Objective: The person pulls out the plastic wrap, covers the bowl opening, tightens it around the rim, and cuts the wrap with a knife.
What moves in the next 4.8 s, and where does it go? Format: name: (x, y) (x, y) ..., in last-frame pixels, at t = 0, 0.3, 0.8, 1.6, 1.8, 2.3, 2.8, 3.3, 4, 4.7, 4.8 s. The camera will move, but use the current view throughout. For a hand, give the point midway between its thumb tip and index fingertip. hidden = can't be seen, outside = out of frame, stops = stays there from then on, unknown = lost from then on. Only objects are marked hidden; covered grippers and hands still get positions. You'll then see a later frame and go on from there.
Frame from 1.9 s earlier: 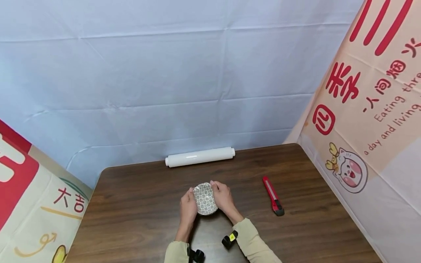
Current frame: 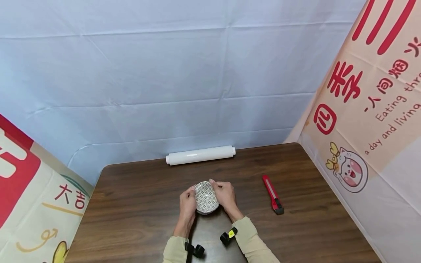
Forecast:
right hand: (219, 186) (221, 179) (223, 188) (226, 196) (225, 194) (223, 190) (223, 181) (224, 190) (223, 187) stops

